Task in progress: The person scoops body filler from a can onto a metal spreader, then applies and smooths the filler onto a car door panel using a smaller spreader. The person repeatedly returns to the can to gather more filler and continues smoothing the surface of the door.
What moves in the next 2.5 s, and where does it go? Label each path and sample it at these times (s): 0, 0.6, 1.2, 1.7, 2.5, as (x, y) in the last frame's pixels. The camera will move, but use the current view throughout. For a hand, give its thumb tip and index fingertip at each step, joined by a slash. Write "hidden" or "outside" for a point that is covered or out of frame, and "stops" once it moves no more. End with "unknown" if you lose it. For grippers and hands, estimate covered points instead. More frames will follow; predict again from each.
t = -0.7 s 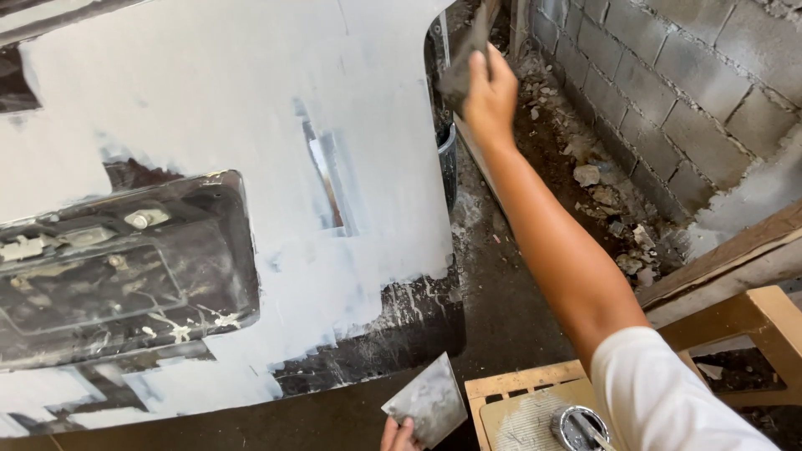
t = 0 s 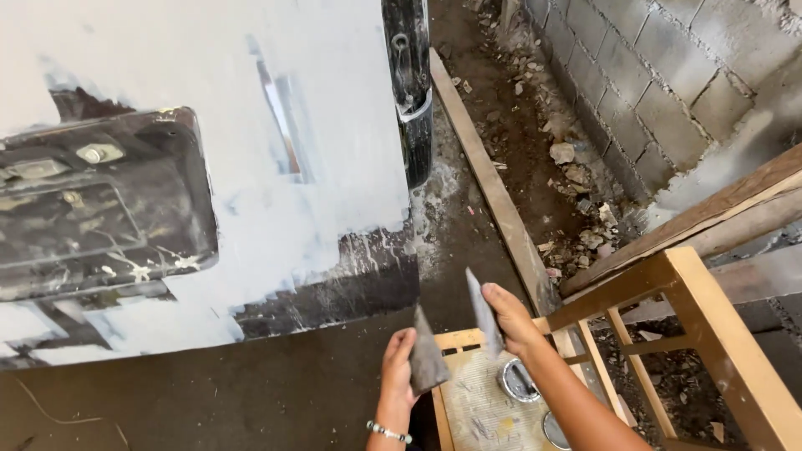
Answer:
wide metal spreader: (426, 356) (446, 336) (444, 347) (432, 355) outside
smaller filler-coated spreader: (484, 313) (478, 330) (469, 366) (453, 372) outside
left hand: (410, 332)/(416, 333) (436, 324)/(433, 329) (449, 340)/(435, 324) (434, 358)/(431, 345) outside/(359, 447)
right hand: (479, 287)/(475, 293) (482, 304)/(488, 313) (469, 373)/(463, 348) (457, 400)/(442, 365) outside

